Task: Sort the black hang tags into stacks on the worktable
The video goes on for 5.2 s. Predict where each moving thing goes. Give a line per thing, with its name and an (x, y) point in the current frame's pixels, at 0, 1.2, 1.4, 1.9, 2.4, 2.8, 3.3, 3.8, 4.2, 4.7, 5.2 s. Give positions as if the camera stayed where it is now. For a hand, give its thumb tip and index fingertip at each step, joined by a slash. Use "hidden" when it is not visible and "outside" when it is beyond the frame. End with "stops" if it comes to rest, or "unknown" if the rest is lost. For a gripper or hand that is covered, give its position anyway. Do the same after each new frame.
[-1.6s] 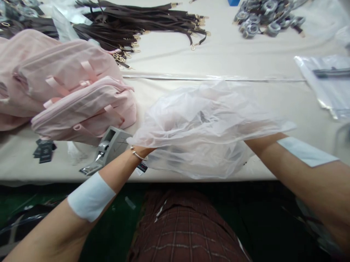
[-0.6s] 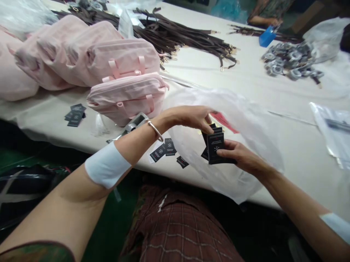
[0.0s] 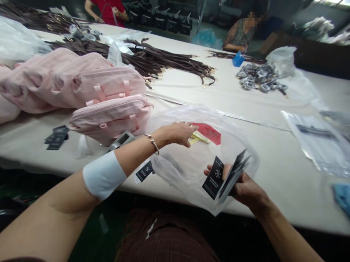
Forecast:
translucent white plastic bag: (202, 153) (172, 104) (187, 115) (187, 115) (187, 115) (187, 115) (187, 115) (182, 110) (194, 119) stops
bunch of black hang tags: (227, 177) (200, 166) (200, 166) (202, 172) (202, 164) (202, 166) (200, 166) (210, 171) (208, 165) (201, 167) (198, 178)
left hand: (188, 146)/(197, 130) (183, 176)/(191, 169) (193, 170)/(197, 151) (196, 169)/(205, 154) (198, 165)/(202, 152) (201, 162)/(204, 158) (189, 141)/(188, 138) (179, 139)/(172, 146) (209, 166)/(208, 150) (206, 166)/(198, 160) (203, 177)/(198, 169)
right hand: (233, 188)/(213, 169) (204, 170)/(205, 154) (205, 173)/(202, 159) (207, 168)/(206, 164) (202, 169)/(202, 161) (203, 170)/(202, 163) (202, 170)/(203, 163) (209, 168)/(207, 165) (202, 168)/(207, 166) (196, 172)/(199, 168) (204, 181)/(197, 180)

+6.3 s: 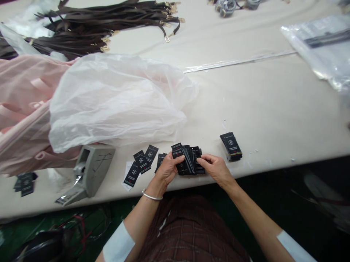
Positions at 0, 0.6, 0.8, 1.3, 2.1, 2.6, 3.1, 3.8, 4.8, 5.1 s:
bunch of black hang tags: (186, 159) (185, 159) (183, 159) (179, 159) (177, 159) (176, 159) (181, 163) (176, 165) (178, 166) (180, 166)
black hang tag: (198, 160) (201, 152) (201, 149) hidden hidden hidden hidden hidden hidden hidden
black hang tag: hidden hidden hidden hidden (192, 160) (202, 157) hidden hidden hidden hidden
black hang tag: hidden hidden hidden hidden hidden hidden (194, 162) (200, 156) hidden hidden
left hand: (187, 157)/(184, 151) (186, 157)/(184, 151) (186, 156)/(183, 151) (180, 155)/(179, 151) (179, 155)/(179, 151) (179, 156)/(177, 150) (183, 160)/(182, 153) (179, 162)/(178, 155) (182, 162)/(179, 156) (184, 162)/(181, 155)
right hand: (197, 159)/(197, 161) (199, 159)/(196, 156) (196, 160)/(198, 164) (202, 157)/(201, 155) (195, 158)/(198, 157) (201, 154)/(200, 156) (194, 161)/(199, 162) (203, 154)/(204, 148) (204, 154)/(205, 145) (194, 163)/(196, 166)

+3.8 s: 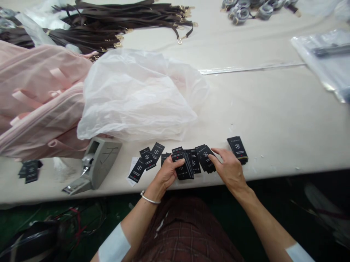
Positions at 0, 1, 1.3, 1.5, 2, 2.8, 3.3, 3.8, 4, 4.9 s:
black hang tag: hidden hidden hidden hidden hidden hidden hidden (196, 163) (201, 153) (198, 147)
right hand: (210, 155)/(210, 149) (210, 155)/(211, 147) (200, 163)/(201, 166) (202, 160)/(207, 163) (199, 161)/(197, 161) (194, 164)/(198, 168) (208, 153)/(211, 149) (198, 160)/(202, 162) (205, 159)/(207, 154) (205, 156)/(208, 151)

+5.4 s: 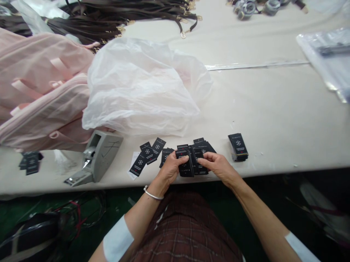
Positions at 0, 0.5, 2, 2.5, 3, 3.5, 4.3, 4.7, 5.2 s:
black hang tag: hidden hidden (197, 159) (202, 154) hidden hidden hidden hidden hidden
black hang tag: hidden hidden hidden hidden hidden hidden (195, 159) (201, 153) hidden
right hand: (198, 160)/(201, 162) (201, 153)/(204, 152) (199, 159)/(206, 164) (209, 153)/(210, 148) (199, 157)/(204, 160) (196, 159)/(197, 162) (196, 158)/(199, 162) (204, 155)/(207, 149) (195, 158)/(200, 161)

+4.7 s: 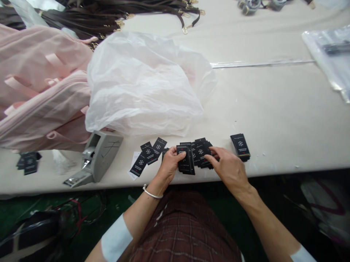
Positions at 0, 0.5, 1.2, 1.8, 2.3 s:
right hand: (205, 156)/(208, 149) (196, 160)/(201, 162) (194, 160)/(201, 162) (197, 158)/(195, 155) (198, 154)/(197, 158)

